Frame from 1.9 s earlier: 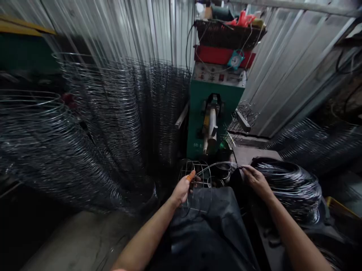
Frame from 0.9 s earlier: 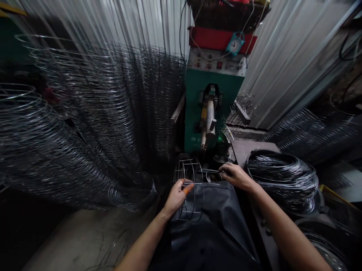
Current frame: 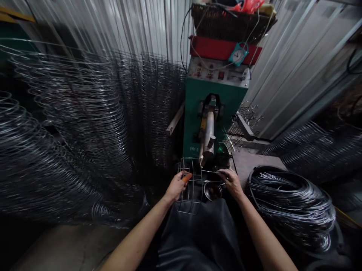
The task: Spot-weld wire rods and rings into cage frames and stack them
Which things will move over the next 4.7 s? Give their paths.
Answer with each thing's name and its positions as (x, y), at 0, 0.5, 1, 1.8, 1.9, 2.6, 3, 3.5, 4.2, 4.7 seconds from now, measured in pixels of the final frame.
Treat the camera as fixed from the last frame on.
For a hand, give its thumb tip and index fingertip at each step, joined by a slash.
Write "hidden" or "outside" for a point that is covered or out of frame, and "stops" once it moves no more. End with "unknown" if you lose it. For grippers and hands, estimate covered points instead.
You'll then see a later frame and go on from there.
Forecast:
round wire cage basket: (189, 185) (191, 183) (191, 183) (191, 184) (191, 182) (193, 181) (190, 179) (191, 177) (191, 177) (174, 204)
arched wire handle rods: (211, 173) (211, 171) (212, 169) (216, 170) (216, 170) (212, 171) (209, 168) (208, 166) (210, 169) (215, 188)
left hand: (193, 175)/(190, 175) (194, 173)/(191, 173) (195, 170)/(191, 172) (195, 169)/(190, 172) (195, 170)/(190, 171) (197, 171)/(193, 171) (195, 168)/(190, 169) (194, 165)/(190, 166) (195, 161)/(191, 163) (168, 190)/(170, 192)
right hand: (219, 173)/(217, 173) (218, 171)/(216, 171) (218, 169)/(216, 169) (232, 174)/(229, 168) (236, 178)/(234, 172) (215, 175)/(214, 175) (212, 172)/(211, 173) (212, 168)/(211, 169) (211, 165)/(211, 166) (243, 196)/(245, 180)

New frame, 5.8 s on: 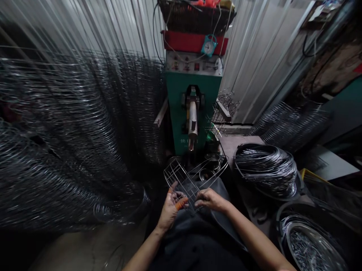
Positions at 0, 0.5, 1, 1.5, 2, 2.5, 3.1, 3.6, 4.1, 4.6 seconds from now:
round wire cage basket: (183, 185) (182, 189) (184, 186) (187, 172) (187, 163) (188, 163) (186, 162) (183, 159) (185, 159) (186, 165)
arched wire handle rods: (212, 170) (208, 175) (207, 172) (204, 156) (201, 149) (200, 147) (201, 145) (198, 144) (200, 144) (201, 150)
left hand: (186, 198)/(176, 182) (182, 198)/(176, 187) (182, 189)/(174, 179) (186, 165)/(178, 161) (185, 155)/(179, 154) (186, 154)/(180, 154) (184, 155)/(177, 153) (182, 152)/(175, 151) (182, 149)/(177, 149) (186, 156)/(179, 155)
right hand: (195, 205)/(195, 205) (214, 178)/(212, 177) (210, 171)/(211, 171) (204, 151)/(207, 152) (201, 144)/(203, 145) (200, 143)/(202, 144) (199, 143)/(201, 143) (197, 141)/(199, 141) (196, 140)/(198, 140) (201, 145)/(204, 147)

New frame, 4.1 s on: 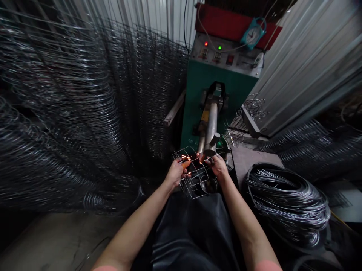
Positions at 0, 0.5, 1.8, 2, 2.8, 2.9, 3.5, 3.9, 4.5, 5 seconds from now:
round wire cage basket: (192, 172) (191, 181) (175, 225) (182, 245) (179, 265) (180, 266) (182, 253) (188, 254) (191, 254) (191, 251)
arched wire handle rods: (213, 159) (213, 167) (212, 198) (207, 203) (199, 174) (199, 174) (199, 165) (200, 163) stops
left hand: (191, 161)/(185, 158) (194, 172)/(186, 166) (149, 207)/(158, 188) (140, 192)/(142, 173) (190, 177)/(195, 170) (189, 177)/(195, 171) (187, 169)/(196, 165) (188, 166)/(195, 164) (191, 165)/(192, 166) (193, 165)/(194, 167)
right hand: (210, 152)/(211, 152) (215, 161)/(216, 163) (237, 203)/(231, 198) (222, 206)/(219, 201) (211, 180)/(207, 176) (211, 180)/(207, 176) (208, 171)/(202, 165) (208, 167)/(203, 165) stops

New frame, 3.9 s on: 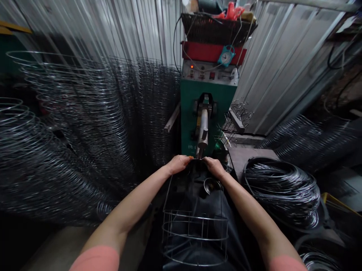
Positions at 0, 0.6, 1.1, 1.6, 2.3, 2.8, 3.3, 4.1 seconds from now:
round wire cage basket: (195, 237) (197, 237) (197, 235) (198, 232) (199, 229) (199, 224) (197, 223) (189, 237)
left hand: (188, 163)/(194, 161) (190, 162)/(192, 163) (192, 161)/(193, 163) (193, 160)/(195, 160) (164, 235)/(170, 246) (169, 239)/(174, 234) (169, 232)/(175, 233) (162, 241)/(172, 239)
right hand: (205, 162)/(201, 162) (206, 162)/(203, 162) (205, 162)/(203, 163) (207, 162)/(206, 163) (226, 255)/(220, 235) (227, 249)/(218, 239) (223, 245)/(214, 235) (217, 267)/(207, 256)

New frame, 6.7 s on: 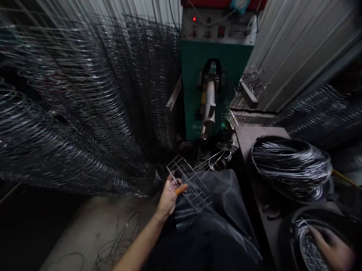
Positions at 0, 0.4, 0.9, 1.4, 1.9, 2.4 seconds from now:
round wire cage basket: (189, 183) (187, 184) (188, 174) (188, 168) (187, 164) (185, 161)
arched wire handle rods: (212, 160) (211, 160) (211, 149) (209, 145) (206, 141) (204, 142)
small metal wire piece: hidden (216, 165) (213, 152) (210, 145) (208, 140) hidden
left hand: (185, 184)/(175, 170) (184, 186)/(174, 173) (183, 175)/(175, 164) (184, 168)/(175, 159) (183, 161)/(174, 154) (184, 162)/(174, 154)

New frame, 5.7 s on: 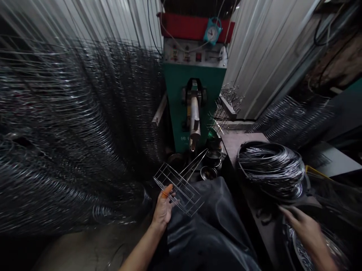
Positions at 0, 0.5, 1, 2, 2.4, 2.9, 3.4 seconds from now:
round wire cage basket: (179, 188) (175, 191) (177, 189) (178, 181) (178, 182) (177, 180) (172, 176)
arched wire handle rods: (197, 160) (196, 162) (197, 160) (194, 155) (194, 155) (192, 155) (188, 153)
small metal wire piece: hidden (201, 164) (201, 159) (196, 151) hidden hidden hidden
left hand: (169, 189)/(169, 187) (167, 193)/(166, 190) (168, 188)/(168, 186) (165, 179)/(167, 178) (166, 178)/(168, 179) (164, 178)/(166, 179) (159, 170)/(160, 172)

